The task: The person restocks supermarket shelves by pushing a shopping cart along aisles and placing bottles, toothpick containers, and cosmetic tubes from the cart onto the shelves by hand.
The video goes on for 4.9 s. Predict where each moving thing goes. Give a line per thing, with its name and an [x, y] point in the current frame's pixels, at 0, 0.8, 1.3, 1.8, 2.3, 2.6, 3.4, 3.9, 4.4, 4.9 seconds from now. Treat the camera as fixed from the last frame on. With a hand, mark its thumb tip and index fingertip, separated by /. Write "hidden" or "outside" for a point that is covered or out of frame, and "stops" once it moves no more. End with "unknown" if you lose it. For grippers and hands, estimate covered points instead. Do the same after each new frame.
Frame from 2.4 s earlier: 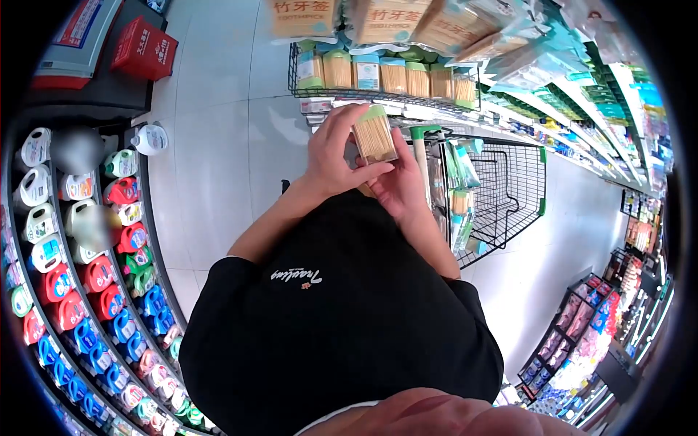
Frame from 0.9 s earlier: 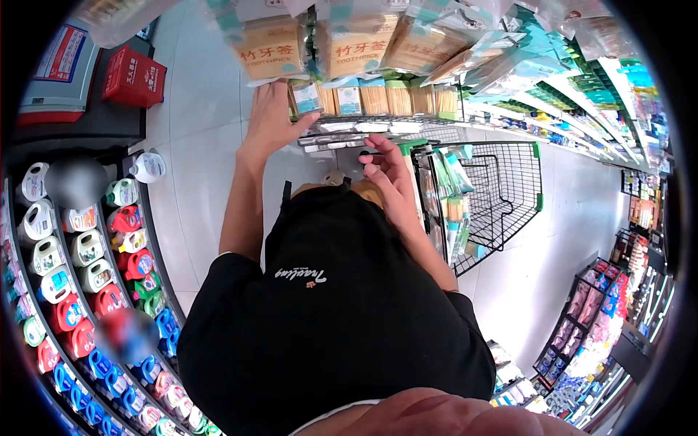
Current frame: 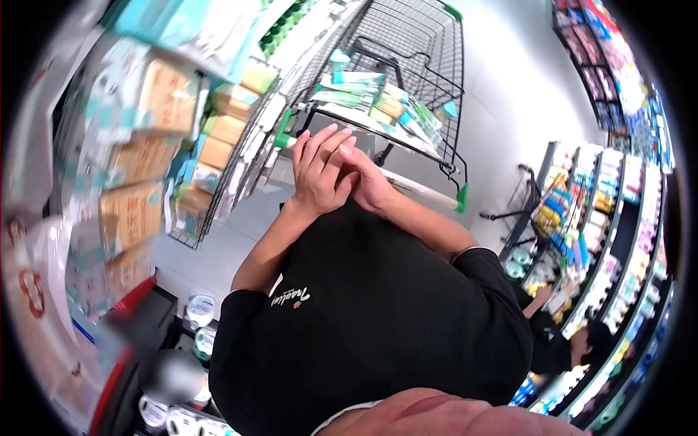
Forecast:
black wire shopping cart with green corners: [390, 93] [407, 82] [407, 89] [401, 84] stops
toothpick container with green lid: [389, 107] [389, 107] [389, 107] [388, 94] [411, 103] [408, 110] [400, 123] [412, 126] [270, 158] [190, 192]
left hand: [354, 168]/[351, 137] [372, 131]/[366, 135] [371, 128]/[365, 134] [372, 129]/[365, 133] [371, 127]/[364, 131] [405, 140]/[380, 108] [435, 153]/[399, 125] [437, 152]/[420, 133] [256, 205]/[267, 175] [224, 229]/[170, 224]
right hand: [341, 146]/[318, 148] [405, 164]/[406, 154] [406, 157]/[407, 144] [382, 114]/[389, 97] [426, 97]/[397, 95] [427, 109]/[401, 105] [413, 126]/[398, 120] [419, 130]/[418, 113] [276, 160]/[263, 136] [185, 208]/[171, 179]

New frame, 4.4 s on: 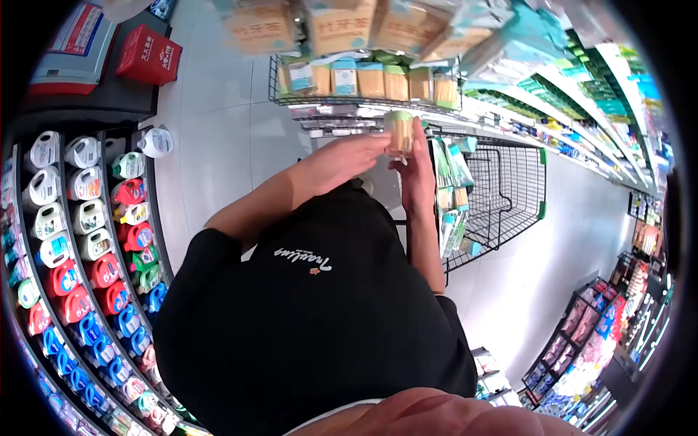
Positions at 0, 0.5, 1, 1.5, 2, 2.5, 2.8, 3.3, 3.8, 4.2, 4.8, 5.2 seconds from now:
black wire shopping cart with green corners: [485, 196] [485, 196] [485, 196] [485, 196] [485, 196] [474, 202] [474, 200] [473, 205] [477, 204] [480, 204] [478, 207] [484, 199]
toothpick container with green lid: [399, 133] [336, 69] [362, 73] hidden hidden hidden hidden hidden hidden hidden hidden hidden
left hand: [385, 139]/[395, 137] [340, 118]/[320, 64] [336, 110]/[321, 74] [374, 144]/[375, 99] [433, 206]/[453, 183] [438, 200]/[445, 189] [438, 200]/[443, 191] [437, 192]/[440, 187] [439, 191]/[440, 187] [436, 189]/[436, 184] stops
right hand: [416, 140]/[415, 120] [338, 75]/[351, 52] [335, 87]/[348, 66] [362, 111]/[371, 90] [432, 174]/[420, 170] [443, 250]/[429, 255] [432, 233]/[428, 238] [418, 229]/[422, 231] [419, 222]/[408, 222] [402, 211]/[387, 215] [437, 212]/[424, 214] [462, 189]/[471, 191]

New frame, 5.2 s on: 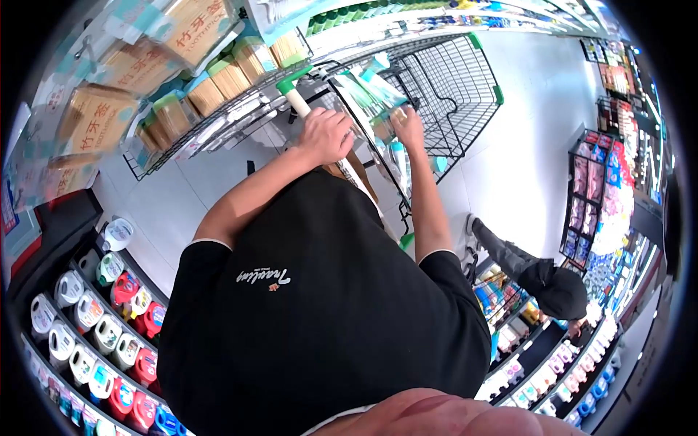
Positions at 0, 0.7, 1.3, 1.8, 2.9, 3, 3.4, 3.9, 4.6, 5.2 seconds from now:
black wire shopping cart with green corners: [417, 114] [415, 118] [415, 118] [415, 118] [412, 129] [411, 126] [406, 125] [400, 125] [401, 123] [406, 126]
toothpick container with blue lid: [401, 112] [394, 129] [338, 141] [314, 143] [198, 95] stops
left hand: [351, 134]/[345, 130] [362, 139]/[360, 119] [343, 170]/[316, 117] [316, 165]/[294, 118] [202, 114]/[167, 89] [207, 113]/[169, 86] [333, 138]/[329, 109] [346, 142]/[342, 132] [338, 138]/[339, 132] [337, 142]/[340, 132]
right hand: [391, 114]/[403, 110] [412, 123]/[375, 116] [353, 127]/[318, 134] [320, 130]/[307, 123] [313, 162]/[328, 132] [314, 162]/[328, 132] [314, 163]/[328, 135] [320, 165]/[333, 145] [317, 161]/[335, 137] [330, 158]/[339, 138]

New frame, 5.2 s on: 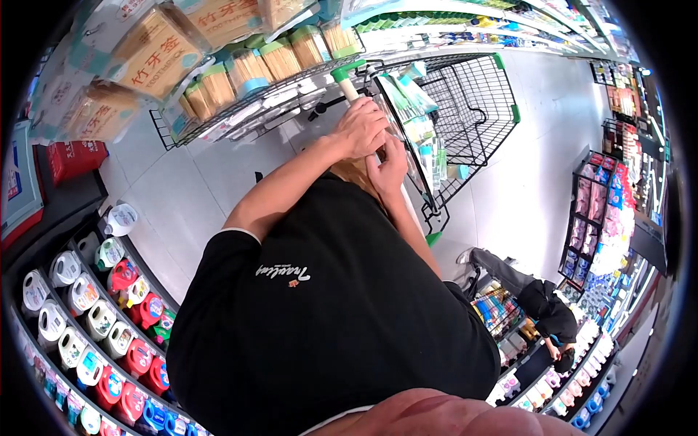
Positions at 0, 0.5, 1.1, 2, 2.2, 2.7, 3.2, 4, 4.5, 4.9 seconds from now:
black wire shopping cart with green corners: [438, 131] [440, 129] [441, 128] [444, 126] [444, 127] [447, 124] [444, 123] [448, 124] [461, 121] [464, 124]
left hand: [380, 135]/[383, 127] [386, 160]/[382, 130] [384, 162]/[381, 129] [381, 162]/[377, 128] [381, 163]/[377, 128] [381, 162]/[381, 127] [385, 158]/[383, 126] [386, 158]/[387, 125] [391, 160]/[390, 128] [393, 162]/[392, 131]
right hand: [371, 151]/[383, 132] [419, 123]/[428, 118] [410, 123]/[420, 124] [411, 129]/[417, 128] [405, 133]/[417, 131] [407, 133]/[414, 130] [404, 130]/[415, 131] [404, 132]/[413, 134] [404, 135]/[412, 134] [440, 143]/[442, 143]

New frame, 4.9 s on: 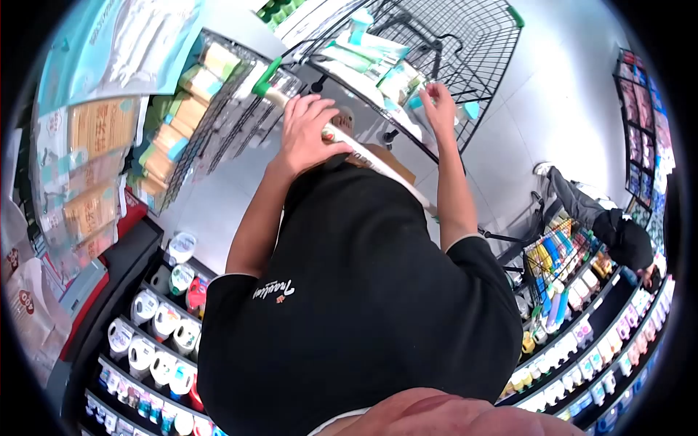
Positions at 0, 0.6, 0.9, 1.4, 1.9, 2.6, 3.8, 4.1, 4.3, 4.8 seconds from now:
black wire shopping cart with green corners: [409, 71] [418, 70] [418, 69] [419, 66] [420, 70] [423, 76] [398, 82] [395, 75] [404, 58] [427, 54]
left hand: [349, 148]/[336, 113] [351, 147]/[339, 114] [354, 148]/[340, 116] [339, 120]/[336, 117] [336, 102]/[330, 96] [335, 105]/[328, 102] [330, 85]/[334, 84] [331, 84]/[334, 84] [333, 85]/[333, 85] [349, 76]/[337, 76]
right hand: [422, 90]/[427, 89] [439, 121]/[447, 114] [427, 126]/[435, 120] [436, 145]/[447, 136] [425, 152]/[440, 138] [416, 160]/[424, 148] [421, 166]/[422, 171] [422, 165]/[425, 173] [421, 167]/[424, 173] [424, 162]/[428, 167]

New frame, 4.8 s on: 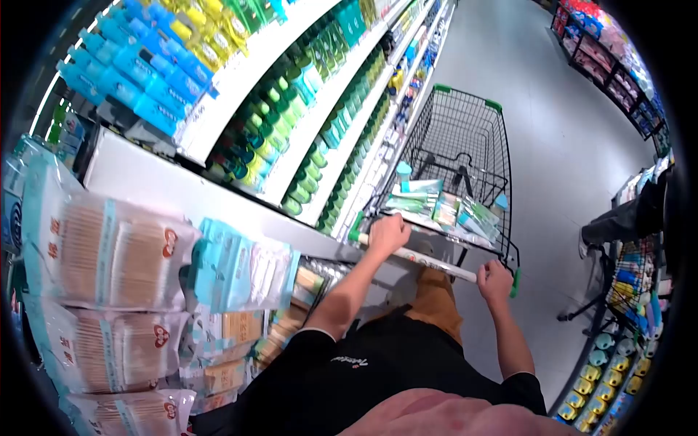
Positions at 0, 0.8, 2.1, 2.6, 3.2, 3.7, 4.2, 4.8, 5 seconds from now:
black wire shopping cart with green corners: [449, 185] [475, 118] [481, 85] [480, 52] [484, 36] [486, 27] [493, 24] [489, 17] [486, 16]
left hand: [407, 225]/[399, 228] [500, 171]/[501, 144] [523, 129]/[523, 126] [515, 96]/[518, 93] [515, 70]/[516, 72] [518, 51]/[518, 55] [514, 40]/[517, 41] [508, 28]/[511, 31] [506, 29]/[505, 32]
right hand: [482, 267]/[486, 270] [496, 139]/[501, 145] [488, 95]/[496, 97] [484, 61]/[492, 65] [486, 43]/[492, 47] [490, 32]/[496, 34] [490, 25]/[494, 27] [486, 16]/[490, 18] [484, 13]/[488, 14]

